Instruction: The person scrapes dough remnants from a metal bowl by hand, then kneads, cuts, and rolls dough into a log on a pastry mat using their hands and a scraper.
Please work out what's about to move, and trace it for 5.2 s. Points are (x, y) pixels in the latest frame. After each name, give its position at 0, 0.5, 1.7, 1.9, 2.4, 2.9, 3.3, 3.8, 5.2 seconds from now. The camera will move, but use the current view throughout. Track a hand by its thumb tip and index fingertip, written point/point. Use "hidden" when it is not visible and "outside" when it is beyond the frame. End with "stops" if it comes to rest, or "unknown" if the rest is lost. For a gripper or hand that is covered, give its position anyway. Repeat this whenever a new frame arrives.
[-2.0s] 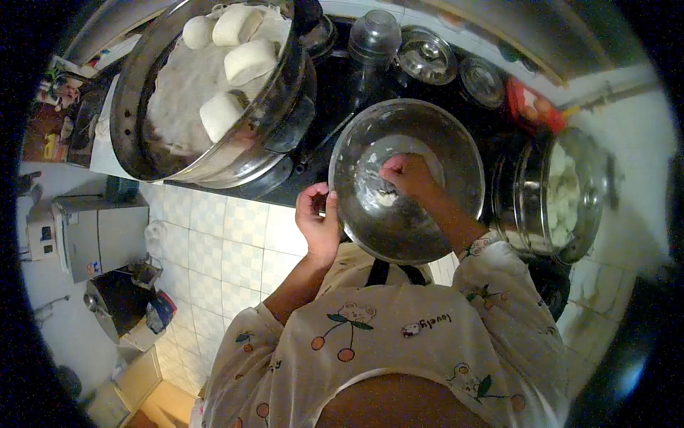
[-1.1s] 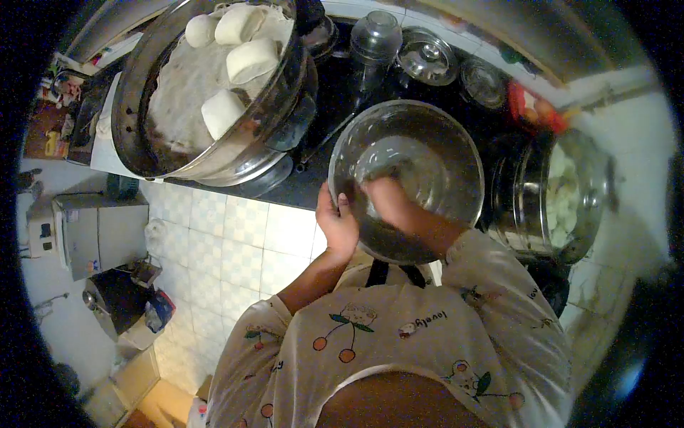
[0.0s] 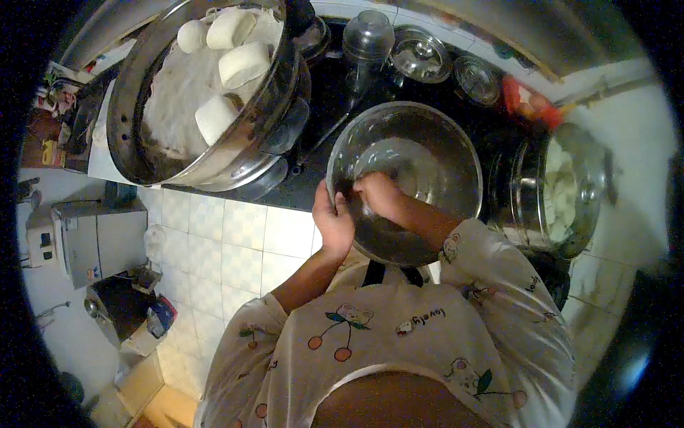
left hand: (339, 192)/(332, 175) (334, 192)/(327, 175) (338, 182)/(314, 163) (350, 218)/(340, 198) (347, 211)/(338, 192) (348, 206)/(338, 190) (348, 207)/(340, 191) (346, 208)/(340, 190) (336, 172)/(323, 161)
right hand: (357, 187)/(356, 186) (361, 204)/(363, 198) (366, 188)/(362, 177) (365, 169)/(364, 167) (354, 178)/(358, 180) (356, 182)/(355, 179) (356, 192)/(359, 193) (376, 214)/(380, 199) (401, 221)/(399, 213)

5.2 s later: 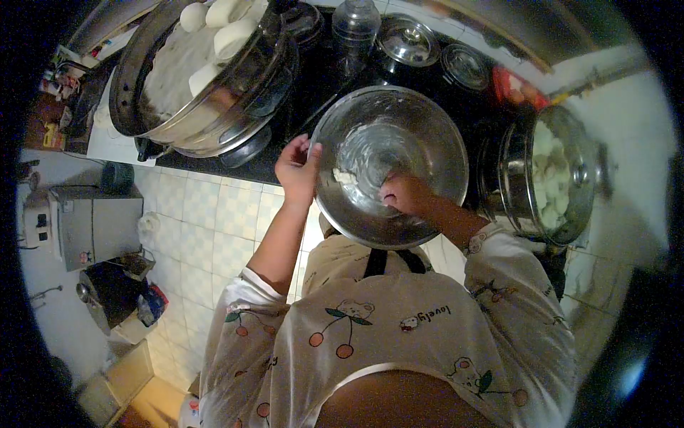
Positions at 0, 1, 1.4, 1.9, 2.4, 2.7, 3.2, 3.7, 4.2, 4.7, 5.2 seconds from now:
small lump of dough scraps: (344, 177) (344, 177) (344, 177) (344, 177) (344, 177) (344, 177) (344, 177) (339, 159) (375, 130) (363, 162) (350, 195)
left hand: (319, 144)/(308, 134) (319, 184)/(315, 165) (320, 183)/(316, 164) (321, 182)/(315, 162) (320, 182)/(315, 161) (320, 181)/(315, 160) (319, 180)/(314, 159) (319, 178)/(316, 159) (322, 178)/(316, 157) (321, 176)/(319, 156) (323, 171)/(321, 150)
right hand: (387, 201)/(384, 193) (372, 202)/(374, 198) (371, 143)/(373, 143) (368, 150)/(369, 152) (359, 146)/(362, 147) (362, 136)/(363, 140) (347, 142)/(351, 148) (350, 158)/(341, 152) (372, 130)/(375, 124) (360, 181)/(357, 178) (346, 200)/(346, 195)

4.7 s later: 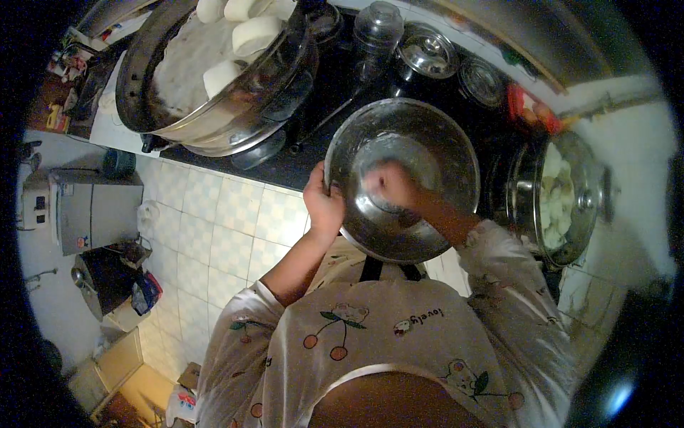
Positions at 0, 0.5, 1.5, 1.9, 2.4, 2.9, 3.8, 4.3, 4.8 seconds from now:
large metal mixing bowl: (402, 180) (404, 177) (404, 170) (401, 173) (400, 168) (395, 161) (391, 169) stops
small lump of dough scraps: (374, 171) (359, 203) (361, 174) hidden hidden hidden hidden hidden (399, 144)
left hand: (333, 183)/(332, 162) (335, 178)/(335, 157) (340, 161)/(328, 148) (333, 167)/(324, 150) (333, 181)/(326, 161) (327, 165)/(321, 143) (326, 188)/(319, 166) (326, 183)/(325, 161) (322, 185)/(322, 159)
right hand: (370, 189)/(367, 186) (355, 207)/(355, 202) (362, 181)/(356, 169) (409, 221)/(408, 221) (418, 229)/(414, 218) (415, 231)/(414, 226) (391, 210)/(391, 210) (370, 150)/(364, 149) (397, 160)/(395, 155)

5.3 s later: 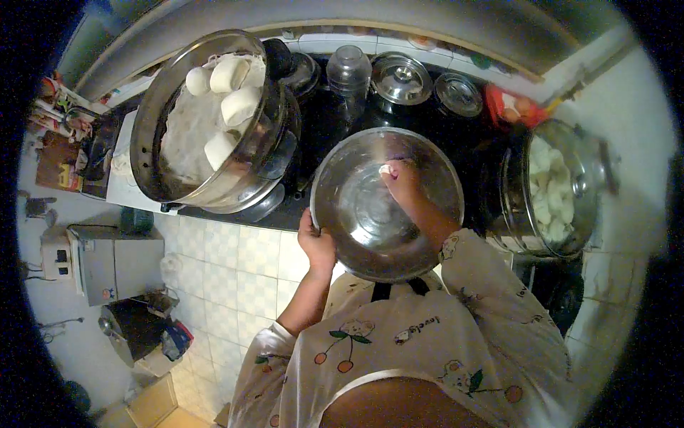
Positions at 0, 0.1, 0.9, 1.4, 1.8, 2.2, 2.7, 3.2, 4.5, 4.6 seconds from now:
small lump of dough scraps: (385, 169) (388, 162) (347, 174) hidden hidden hidden hidden (379, 189) (364, 191) hidden
left hand: (326, 226)/(321, 205) (326, 225)/(321, 205) (326, 224)/(319, 206) (323, 223)/(318, 203) (320, 219)/(317, 197) (314, 209)/(313, 187) (320, 207)/(315, 189) (323, 215)/(312, 198) stops
right hand: (384, 171)/(387, 166) (386, 165)/(392, 160) (343, 183)/(346, 179) (340, 215)/(335, 212) (350, 246)/(344, 245) (416, 200)/(416, 199) (389, 232)/(386, 223) (378, 192)/(375, 185) (364, 193)/(364, 189) (379, 177)/(380, 175)

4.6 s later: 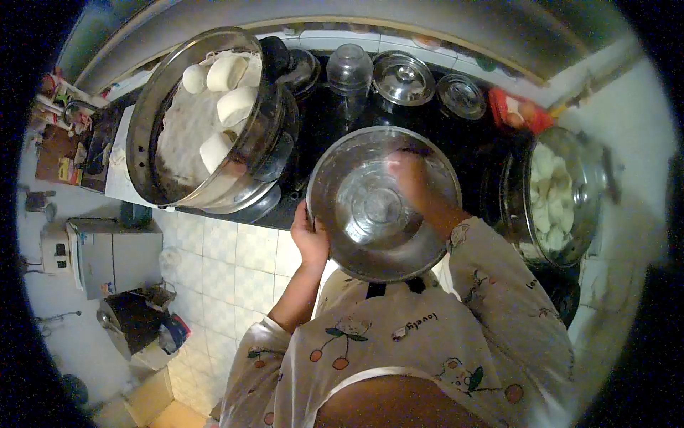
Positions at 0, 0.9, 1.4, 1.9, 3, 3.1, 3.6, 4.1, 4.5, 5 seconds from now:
left hand: (318, 214)/(309, 196) (314, 217)/(306, 199) (310, 210)/(306, 199) (305, 202)/(303, 195) (313, 199)/(304, 186) (309, 198)/(300, 185) (308, 198)/(301, 180) (319, 183)/(304, 170) (319, 212)/(312, 199) (316, 237)/(314, 224)
right hand: (378, 178)/(379, 176) (349, 177)/(347, 177) (312, 218)/(311, 212) (349, 259)/(344, 252) (359, 247)/(357, 243) (344, 246)/(341, 242) (395, 244)/(393, 241) (376, 244)/(374, 239) (386, 252)/(379, 242) (323, 219)/(319, 201)

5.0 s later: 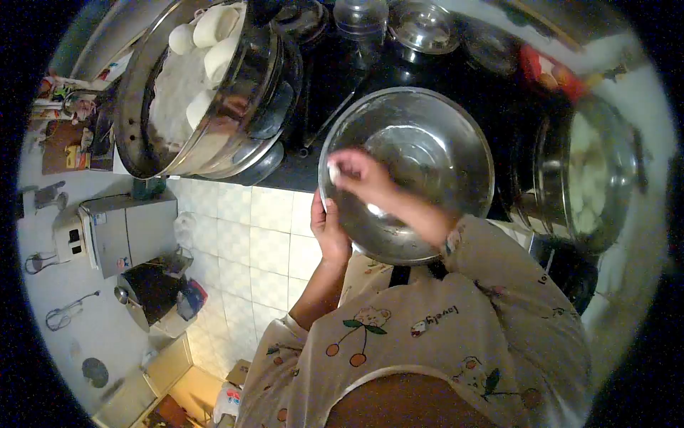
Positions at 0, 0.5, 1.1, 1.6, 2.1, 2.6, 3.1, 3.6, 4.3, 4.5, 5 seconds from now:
large metal mixing bowl: (406, 175) (404, 173) (398, 161) (400, 161) (398, 160) (402, 155) (403, 158) (403, 158) (403, 158) (403, 158) hidden
small lump of dough scraps: (335, 171) hidden hidden hidden hidden (385, 176) (328, 234) hidden hidden hidden (91, 180)
left hand: (327, 199)/(325, 184) (324, 189)/(327, 177) (327, 180)/(324, 170) (325, 175)/(321, 163) (325, 172)/(320, 160) (332, 170)/(319, 153) (338, 242)/(322, 207) (256, 305)/(267, 293) (149, 302)/(147, 290) (125, 273)/(125, 259) (90, 180)/(91, 169)
right hand: (334, 179)/(330, 159) (352, 209)/(351, 204) (337, 195)/(339, 190) (366, 206)/(364, 205) (399, 218)/(398, 217) (386, 200)/(382, 186) (352, 235)/(326, 217) (282, 329)/(273, 323) (146, 334)/(146, 331) (121, 290)/(121, 290) (87, 170)/(90, 176)

